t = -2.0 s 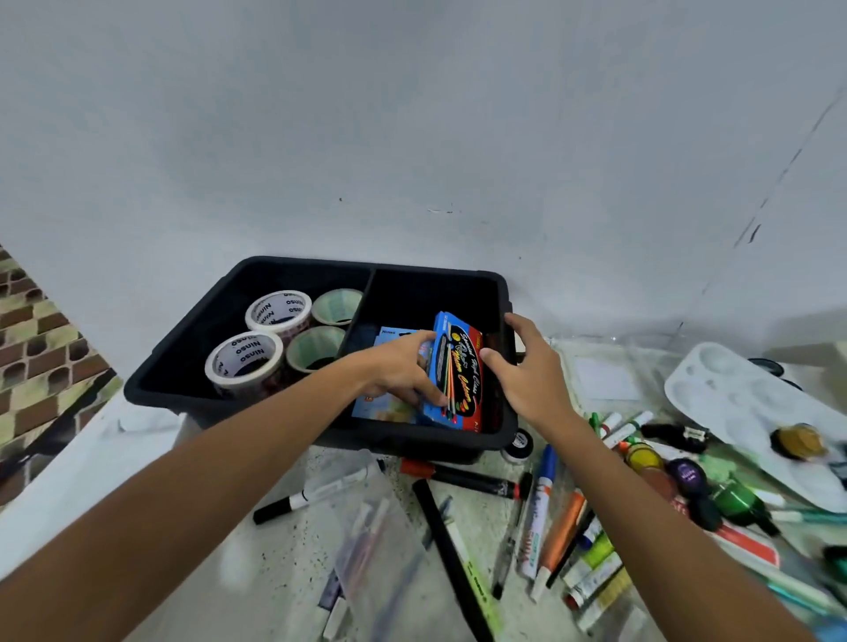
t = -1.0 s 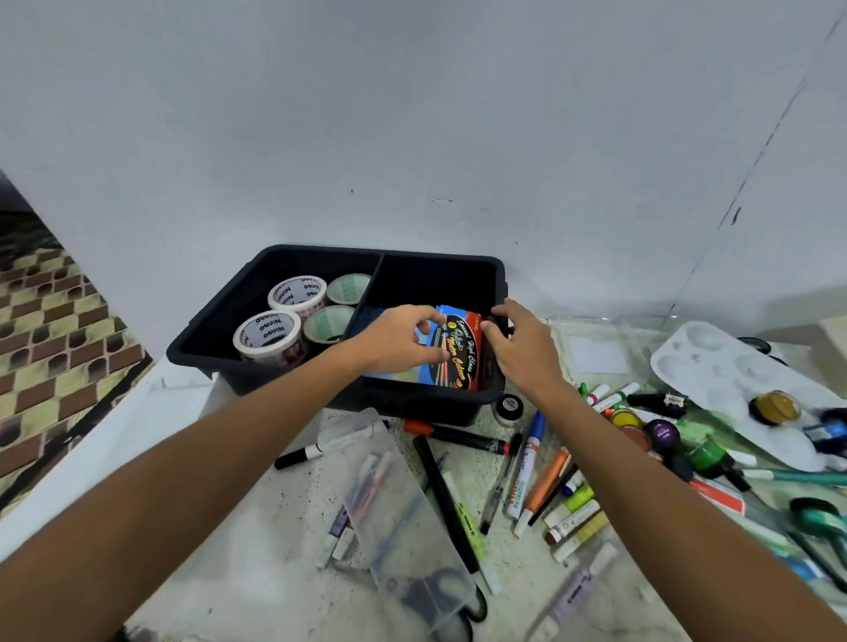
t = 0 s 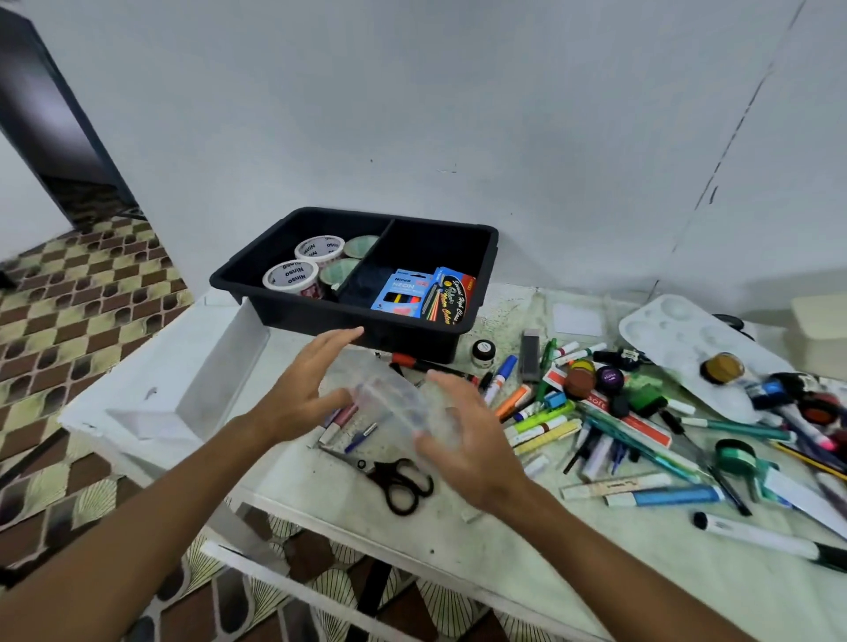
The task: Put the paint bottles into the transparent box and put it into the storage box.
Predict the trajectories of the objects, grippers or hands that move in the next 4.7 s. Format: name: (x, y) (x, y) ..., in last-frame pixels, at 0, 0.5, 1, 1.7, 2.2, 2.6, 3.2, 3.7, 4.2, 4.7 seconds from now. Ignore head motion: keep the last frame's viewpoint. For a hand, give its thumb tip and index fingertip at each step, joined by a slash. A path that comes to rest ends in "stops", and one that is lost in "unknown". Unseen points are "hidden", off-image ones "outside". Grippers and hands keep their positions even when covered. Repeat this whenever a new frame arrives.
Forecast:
transparent box base: (394, 404) (551, 446) (598, 544) (628, 564) stops
brown paint bottle: (578, 383) (578, 383) (578, 383) (581, 383) (563, 384) (540, 469) (532, 504) stops
green paint bottle: (646, 400) (646, 400) (646, 400) (651, 399) (642, 397) (586, 488) (572, 518) stops
left hand: (359, 389)/(363, 329) (497, 469)/(487, 388) (596, 594)/(583, 484) (600, 418)/(593, 373) (572, 401)/(580, 379) (556, 497)/(565, 460) (539, 530)/(547, 497) (553, 527)/(542, 504) (610, 394)/(601, 353) (616, 380)/(609, 359)
right hand: (413, 431)/(424, 368) (621, 412)/(596, 404) (637, 633)/(620, 488) (643, 421)/(657, 381) (641, 413)/(648, 375) (594, 513)/(585, 475) (574, 537)/(561, 496) (572, 533)/(558, 501) (723, 444)/(740, 415) (727, 450)/(734, 431)

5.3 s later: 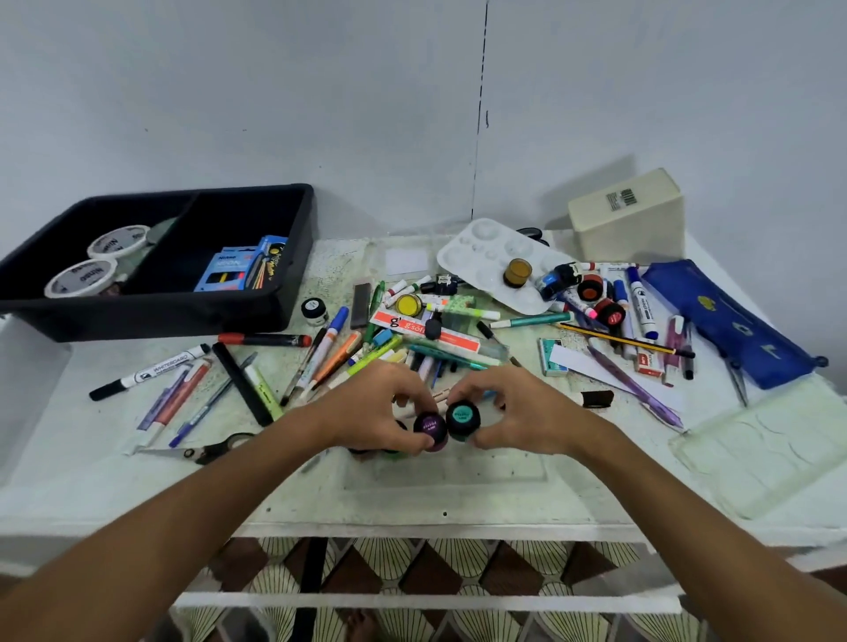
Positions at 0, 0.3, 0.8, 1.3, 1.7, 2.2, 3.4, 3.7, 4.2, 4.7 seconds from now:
white paint bottle: (314, 311) (314, 311) (314, 311) (314, 311) (314, 311) (314, 311) (343, 314) (429, 357) (493, 433) (493, 431)
lemon yellow paint bottle: (409, 304) (409, 304) (409, 304) (409, 304) (409, 304) (408, 305) (435, 317) (480, 359) (531, 424) (525, 427)
left hand: (429, 438)/(434, 416) (435, 445)/(435, 421) (432, 443)/(439, 416) (378, 377)/(376, 357) (322, 337)/(315, 317) (327, 321)/(301, 300) (350, 318)/(336, 299) (441, 370)/(431, 344) (506, 447)/(496, 410) (503, 446)/(492, 413)
right hand: (468, 440)/(447, 410) (462, 457)/(444, 416) (459, 449)/(445, 414) (435, 385)/(435, 374) (412, 323)/(410, 311) (398, 317)/(402, 290) (425, 328)/(433, 304) (462, 382)/(466, 344) (523, 441)/(509, 403) (521, 439)/(511, 410)

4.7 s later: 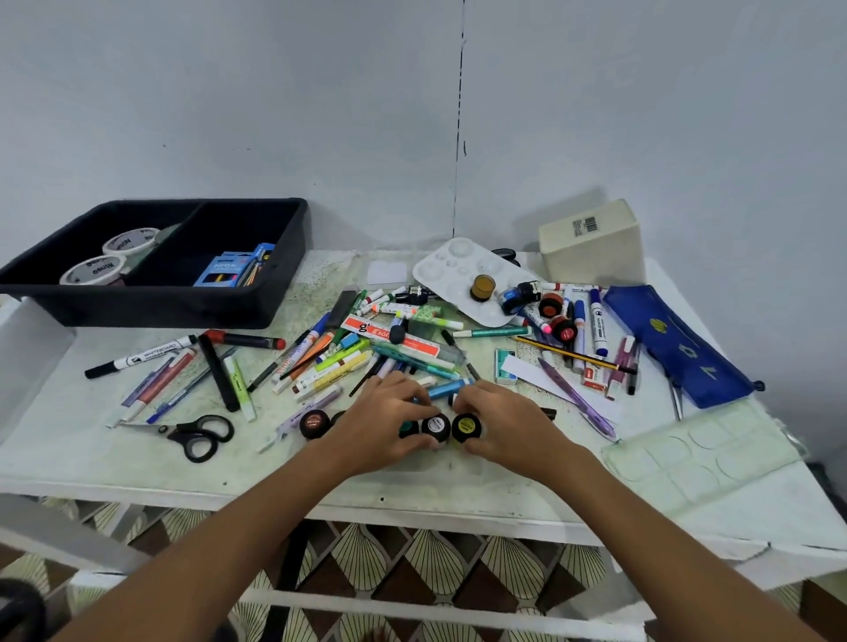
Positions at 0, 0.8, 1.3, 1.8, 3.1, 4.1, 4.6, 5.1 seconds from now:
ochre yellow paint bottle: (482, 287) (482, 287) (484, 287) (434, 289) (305, 450) stops
red paint bottle: (562, 331) (563, 331) (564, 331) (551, 306) (338, 450) stops
left hand: (441, 441)/(438, 412) (460, 325)/(464, 303) (485, 296)/(489, 274) (436, 302)/(434, 271) (305, 463)/(322, 422) (405, 353)/(409, 337) (492, 308)/(514, 287) (500, 303)/(511, 274)
right hand: (461, 437)/(455, 410) (530, 332)/(534, 324) (555, 327)/(573, 321) (543, 312)/(558, 295) (322, 456)/(326, 444) (467, 338)/(459, 325) (532, 305)/(522, 277) (538, 303)/(540, 282)

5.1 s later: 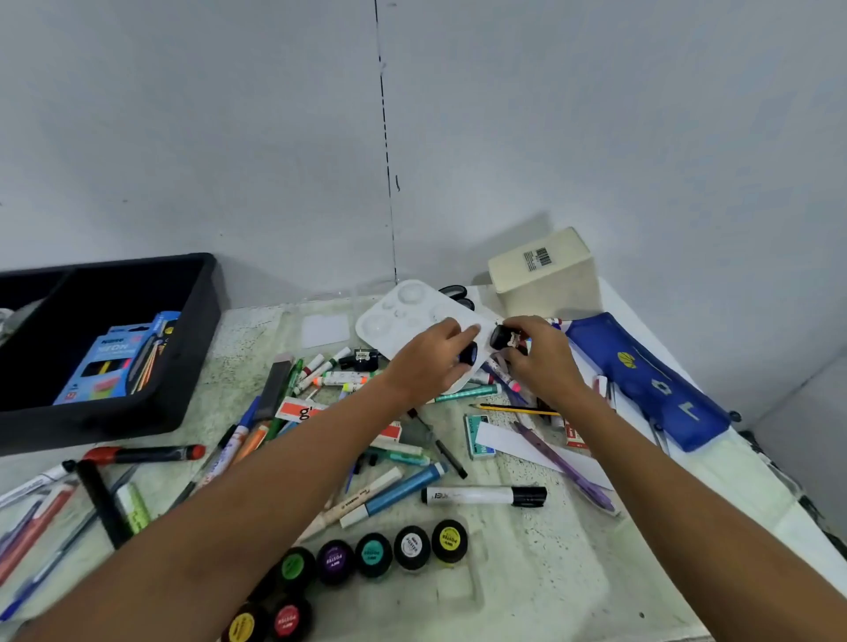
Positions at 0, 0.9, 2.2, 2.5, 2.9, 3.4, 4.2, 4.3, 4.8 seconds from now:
blue paint bottle: (466, 352) (322, 563) (333, 610) stops
black paint bottle: (506, 339) (373, 561) (377, 604) stops
dark blue paint bottle: (363, 360) (363, 360) (363, 360) (363, 360) (366, 362) (363, 359) (393, 428) (394, 459) (410, 580)
orange paint bottle: (515, 352) (515, 352) (515, 352) (515, 352) (517, 352) (515, 350) (460, 419) (454, 448) (461, 573)
left hand: (463, 362)/(470, 325) (322, 582)/(331, 529) (340, 624)/(339, 585) (378, 520)/(364, 510) (366, 376)/(361, 362) (382, 359)/(366, 350) (407, 447)/(405, 421) (411, 485)/(414, 449) (437, 616)/(429, 561)
right hand: (503, 352)/(502, 328) (378, 582)/(361, 544) (376, 600)/(369, 584) (418, 504)/(410, 492) (522, 362)/(512, 349) (501, 352)/(523, 338) (463, 437)/(453, 409) (454, 467)/(440, 439) (461, 605)/(441, 569)

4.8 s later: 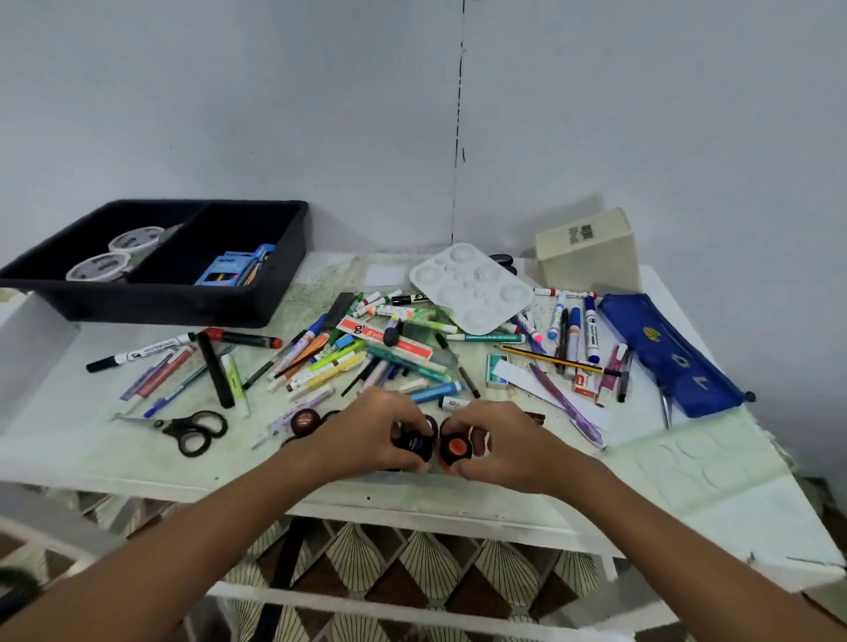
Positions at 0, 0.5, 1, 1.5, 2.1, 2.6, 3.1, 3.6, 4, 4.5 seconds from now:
transparent box lid: (697, 461) (697, 461) (697, 461) (697, 461) (686, 485) (655, 440) (473, 384) (371, 375) (360, 415) (360, 437)
left hand: (432, 468)/(433, 434) (430, 475)/(427, 450) (412, 472)/(404, 435) (414, 466)/(406, 434) (683, 527)/(664, 456) (647, 453)/(625, 403) (435, 361)/(436, 356) (315, 324)/(324, 328) (325, 454)/(325, 371) (330, 473)/(328, 393)
right hand: (451, 464)/(441, 439) (447, 465)/(441, 442) (428, 459)/(420, 432) (431, 456)/(417, 433) (697, 476)/(690, 445) (666, 484)/(696, 412) (520, 386)/(521, 335) (427, 408)/(411, 335) (378, 444)/(374, 372) (381, 471)/(381, 399)

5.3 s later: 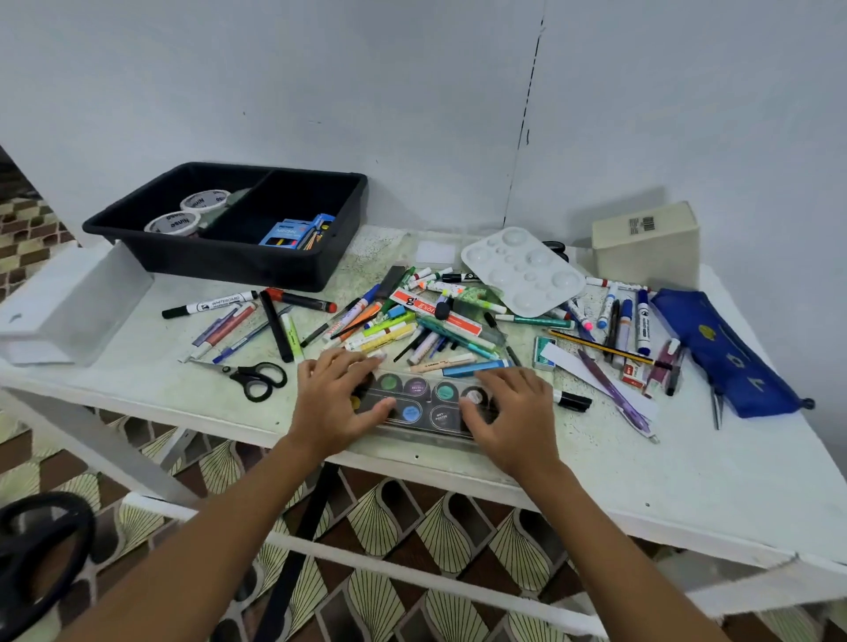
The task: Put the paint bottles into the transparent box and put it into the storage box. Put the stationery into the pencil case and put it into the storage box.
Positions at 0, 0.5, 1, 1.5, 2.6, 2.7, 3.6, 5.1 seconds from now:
transparent box base: (427, 412) (427, 412) (427, 412) (424, 411) (387, 271) (365, 268) (271, 205) (246, 226)
transparent box lid: (427, 401) (425, 402) (423, 404) (419, 404) (386, 262) (363, 260) (268, 199) (247, 222)
brown paint bottle: (361, 380) (361, 380) (361, 380) hidden hidden hidden (271, 254) hidden
green paint bottle: (389, 384) (389, 384) (389, 384) (387, 384) hidden hidden (268, 231) hidden
purple paint bottle: (417, 388) (417, 388) (417, 388) (415, 389) (354, 284) (349, 276) (273, 214) hidden
teal paint bottle: (445, 392) (445, 392) (445, 392) (444, 393) (382, 262) (364, 253) (277, 199) hidden
white paint bottle: (474, 397) (474, 397) (474, 397) (474, 398) (400, 245) (379, 234) (282, 186) hidden
lemon yellow paint bottle: (502, 403) (502, 403) (502, 403) (504, 403) (419, 225) (394, 215) (285, 174) hidden
ochre yellow paint bottle: (351, 404) (351, 404) (351, 404) (354, 405) hidden hidden (277, 244) hidden
red paint bottle: (380, 409) (380, 409) (380, 409) hidden hidden hidden (276, 222) (252, 228)
blue paint bottle: (410, 413) (410, 413) (410, 413) (409, 415) (379, 298) (367, 286) (284, 208) hidden
black paint bottle: (442, 417) (442, 417) (442, 417) (439, 418) (399, 275) (383, 262) (287, 193) hidden
dark blue paint bottle: (470, 424) (470, 424) (470, 424) (470, 423) (419, 255) (399, 242) (292, 183) hidden
orange paint bottle: (503, 430) (503, 430) (503, 430) (502, 429) (437, 236) (413, 221) (295, 168) hidden
left hand: (395, 392)/(378, 358) (378, 401)/(333, 370) (376, 399)/(344, 371) (387, 402)/(367, 351) (400, 308)/(370, 258) (367, 282)/(351, 247) (220, 213)/(242, 178) (318, 220)/(342, 187)
right hand: (465, 396)/(478, 377) (479, 412)/(552, 400) (486, 411)/(531, 409) (488, 410)/(525, 403) (404, 262)/(461, 225) (391, 252)/(438, 213) (281, 211)/(296, 179) (331, 197)/(340, 185)

